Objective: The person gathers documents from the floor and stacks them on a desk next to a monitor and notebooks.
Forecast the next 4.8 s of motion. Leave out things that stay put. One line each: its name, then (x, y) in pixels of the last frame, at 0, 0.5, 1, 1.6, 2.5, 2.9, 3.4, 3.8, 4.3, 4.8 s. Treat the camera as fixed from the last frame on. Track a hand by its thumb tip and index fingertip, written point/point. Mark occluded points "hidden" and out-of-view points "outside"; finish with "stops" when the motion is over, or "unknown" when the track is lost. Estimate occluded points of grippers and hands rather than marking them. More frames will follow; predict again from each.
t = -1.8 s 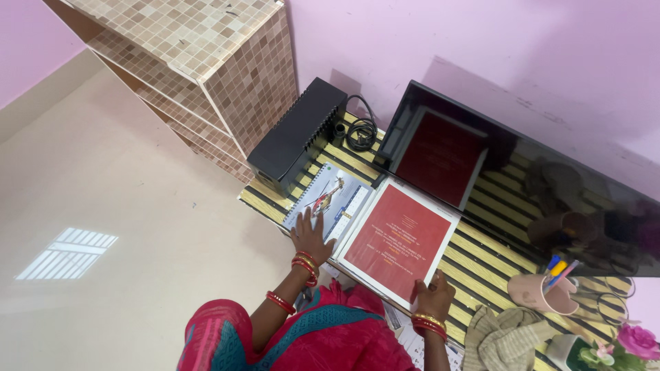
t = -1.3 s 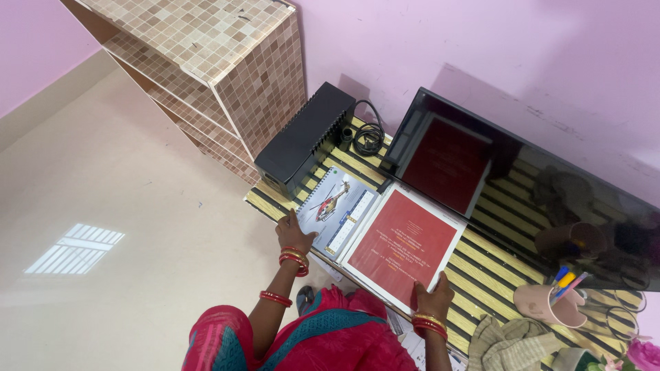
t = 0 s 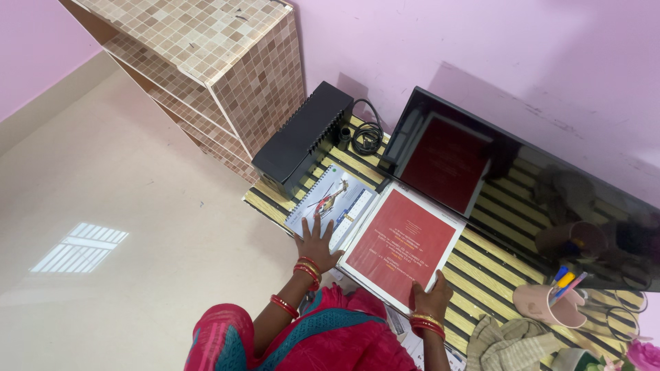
red booklet with white border: (402, 246) (403, 247) (403, 247) (402, 247) (405, 251) (405, 253) (407, 254) (407, 255) (416, 259) (410, 258)
left hand: (342, 254)/(331, 220) (343, 250)/(326, 220) (346, 238)/(331, 209) (349, 259)/(352, 247) (349, 259)/(347, 253) (351, 265)/(348, 266) (357, 263)/(351, 261) (359, 263)/(353, 260) (371, 268)/(363, 264) (357, 248)/(357, 238)
right hand: (414, 282)/(441, 271) (415, 282)/(441, 271) (416, 284)/(442, 273) (419, 286)/(437, 274) (424, 293)/(431, 279) (430, 293)/(437, 281) (434, 302)/(444, 286) (434, 299)/(439, 286) (440, 301)/(451, 292) (437, 299)/(443, 290)

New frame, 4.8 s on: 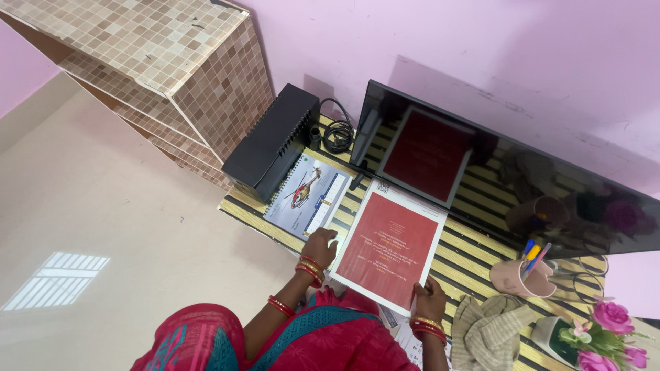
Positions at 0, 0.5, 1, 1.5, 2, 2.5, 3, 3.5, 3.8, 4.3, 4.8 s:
left hand: (336, 242)/(335, 233) (325, 241)/(321, 219) (350, 256)/(347, 239) (348, 257)/(347, 243) (353, 256)/(349, 240) (352, 254)/(346, 240) (352, 253)/(347, 239) (348, 250)/(345, 255) (347, 252)/(347, 249) (346, 253)/(346, 245) (344, 259)/(337, 260)
right hand: (417, 283)/(422, 274) (419, 282)/(425, 274) (419, 286)/(422, 277) (418, 288)/(429, 276) (419, 293)/(428, 281) (415, 296)/(427, 282) (419, 297)/(427, 285) (418, 298)/(425, 291) (417, 297)/(424, 290) (412, 297)/(421, 287) (409, 300)/(418, 288)

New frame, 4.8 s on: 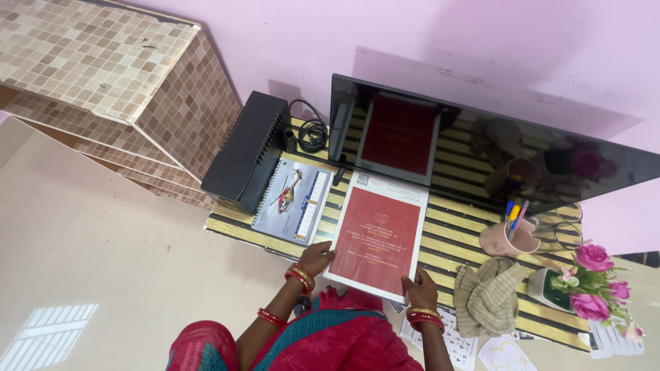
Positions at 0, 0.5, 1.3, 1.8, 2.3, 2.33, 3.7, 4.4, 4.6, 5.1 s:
red booklet with white border: (377, 237) (367, 231) (365, 231) (365, 230) (367, 225) (367, 225) (368, 228) (367, 229) (374, 230) (401, 257)
left hand: (334, 252)/(328, 254) (325, 247)/(318, 236) (320, 258)/(310, 244) (322, 272)/(322, 243) (327, 265)/(323, 239) (327, 265)/(323, 240) (321, 258)/(323, 244) (318, 255)/(320, 246) (324, 258)/(326, 246) (364, 324)/(370, 319)
right hand: (404, 278)/(411, 265) (392, 271)/(397, 260) (392, 271)/(401, 255) (375, 292)/(387, 263) (383, 284)/(390, 263) (383, 284)/(389, 263) (379, 285)/(396, 266) (377, 300)/(395, 277) (383, 299)/(402, 277) outside

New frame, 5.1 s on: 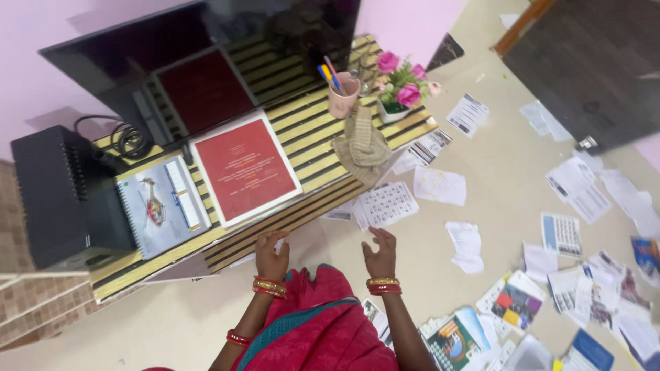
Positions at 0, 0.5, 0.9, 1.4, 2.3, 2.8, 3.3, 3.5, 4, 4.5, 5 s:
left hand: (286, 243)/(286, 234) (370, 248)/(373, 244) (389, 282)/(393, 280) (401, 294)/(405, 293) (425, 292)/(428, 291) (469, 294)/(471, 293) (502, 296)/(505, 297) (519, 281)/(522, 281) (554, 259)/(555, 258) (605, 289)/(604, 288) (521, 316)/(520, 317)
right hand: (363, 244)/(371, 228) outside outside outside outside outside outside outside outside outside outside

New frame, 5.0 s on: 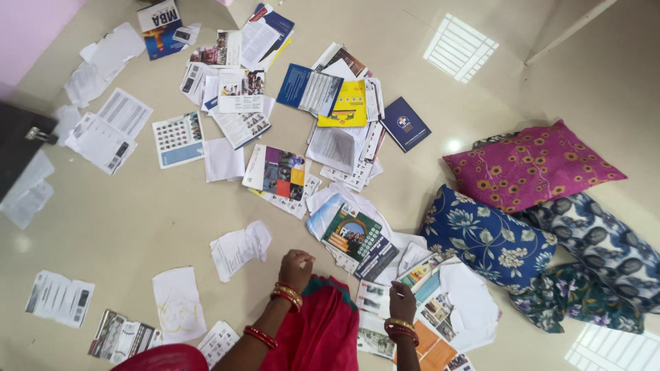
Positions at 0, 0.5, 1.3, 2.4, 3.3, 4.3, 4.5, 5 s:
paper stack with green brochure on top: (352, 234) (369, 200) (366, 193) (355, 189) (366, 163) (362, 168) (362, 168) (373, 188)
left hand: (312, 257)/(312, 257) (345, 211)/(342, 212) (348, 202)/(346, 199) (342, 201)/(343, 198) (354, 175)/(350, 173) (347, 183)/(335, 185) (347, 183)/(338, 187) (358, 197)/(355, 196)
right hand: (392, 284)/(393, 279) (384, 213)/(392, 211) (386, 194)/(389, 187) (417, 173)/(419, 173) (394, 168)/(389, 172) (393, 159)/(396, 153) (387, 155)/(399, 140) (397, 189)/(399, 184)

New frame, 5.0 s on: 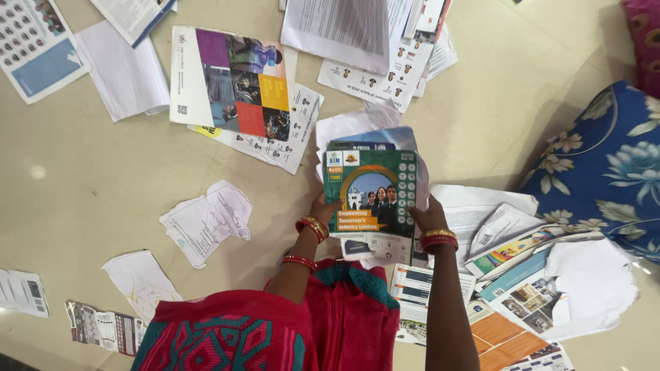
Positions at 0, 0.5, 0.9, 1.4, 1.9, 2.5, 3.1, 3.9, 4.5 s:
paper stack with green brochure on top: (371, 194) outside outside outside outside outside outside outside outside
left hand: (344, 200)/(341, 194) (345, 364)/(348, 346) outside outside outside outside outside outside outside
right hand: (409, 209)/(415, 197) outside outside outside outside outside outside outside outside

